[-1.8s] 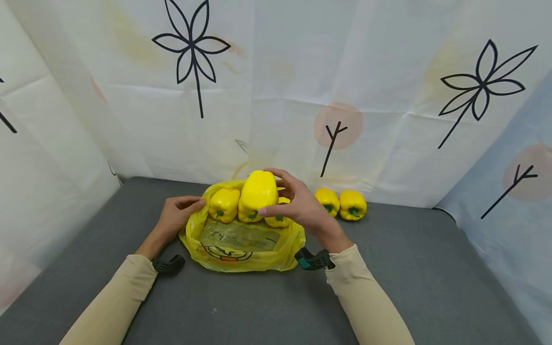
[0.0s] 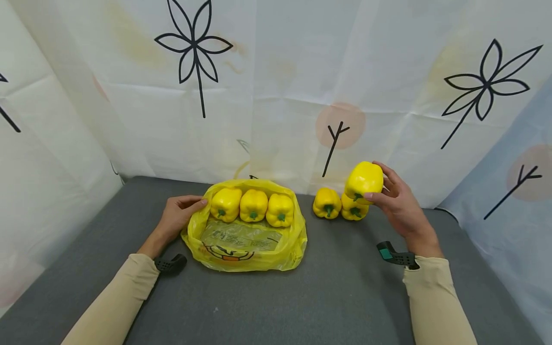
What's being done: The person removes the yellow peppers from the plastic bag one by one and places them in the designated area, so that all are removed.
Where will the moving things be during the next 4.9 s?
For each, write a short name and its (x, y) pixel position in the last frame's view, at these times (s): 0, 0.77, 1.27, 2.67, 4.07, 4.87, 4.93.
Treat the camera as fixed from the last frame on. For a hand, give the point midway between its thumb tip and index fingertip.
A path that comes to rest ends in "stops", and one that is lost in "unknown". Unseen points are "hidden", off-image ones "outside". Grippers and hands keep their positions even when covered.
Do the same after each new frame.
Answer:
yellow bell pepper: (365, 181) (385, 189) (390, 198) (381, 209) stops
right hand: (368, 177) (394, 181) (398, 190) (387, 201) (383, 201) (394, 195) (395, 194)

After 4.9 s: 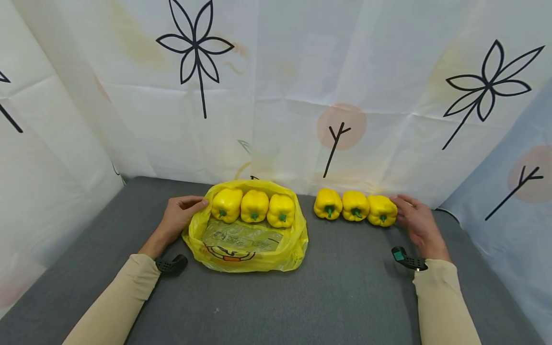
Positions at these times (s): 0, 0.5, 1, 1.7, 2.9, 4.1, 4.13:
right hand: (396, 195) (399, 187) (396, 178) (381, 176) (325, 183) (286, 197) (286, 197)

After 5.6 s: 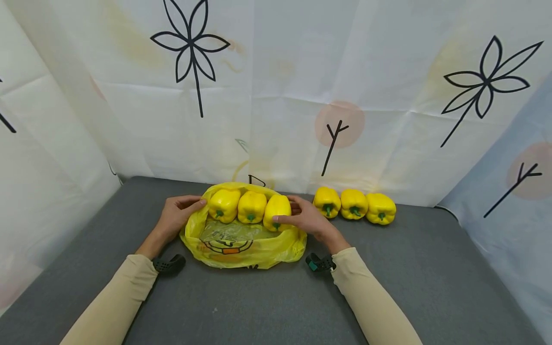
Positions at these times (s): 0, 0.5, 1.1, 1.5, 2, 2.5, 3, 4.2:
yellow bell pepper: (277, 213) (278, 211) (283, 201) (292, 195) (311, 203) (324, 210) (329, 218) (328, 233)
right hand: (278, 208) (279, 206) (284, 195) (293, 190) (312, 196) (327, 205) (331, 209) (329, 223)

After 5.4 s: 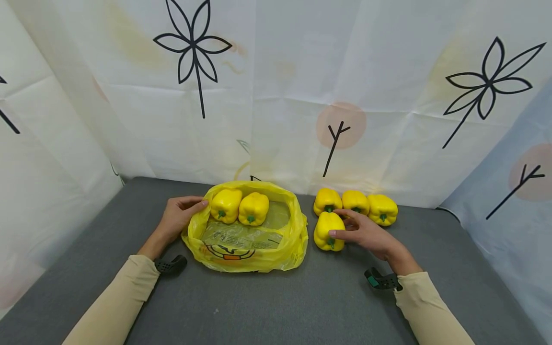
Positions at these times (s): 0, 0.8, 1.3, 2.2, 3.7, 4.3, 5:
right hand: (332, 222) (331, 221) (331, 222) (331, 222) (326, 200) (296, 189) (273, 176)

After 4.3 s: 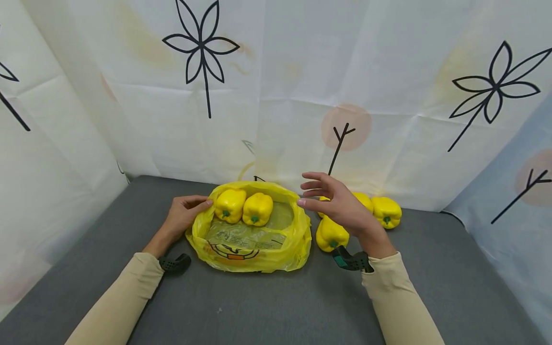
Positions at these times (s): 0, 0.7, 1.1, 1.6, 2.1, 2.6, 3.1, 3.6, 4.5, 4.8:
yellow bell pepper: (257, 210) (257, 210) (257, 210) (257, 210) (257, 210) (257, 210) (257, 209) (258, 210) (261, 202) (263, 195)
right hand: (300, 189) (278, 176) (276, 171) (276, 179) (274, 186) (266, 195) (262, 200) (261, 202) (264, 195) (267, 189)

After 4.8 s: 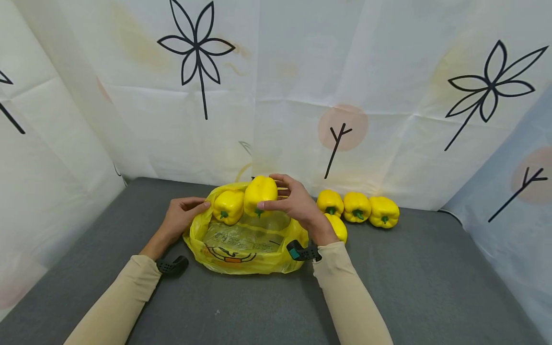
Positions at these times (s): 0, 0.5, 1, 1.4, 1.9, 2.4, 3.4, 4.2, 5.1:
yellow bell pepper: (260, 196) (262, 192) (273, 192) (291, 197) (315, 202) (336, 208) (365, 222) (366, 233) (362, 236)
right hand: (264, 190) (264, 186) (277, 186) (293, 190) (318, 196) (340, 201) (372, 216) (371, 225) (368, 230)

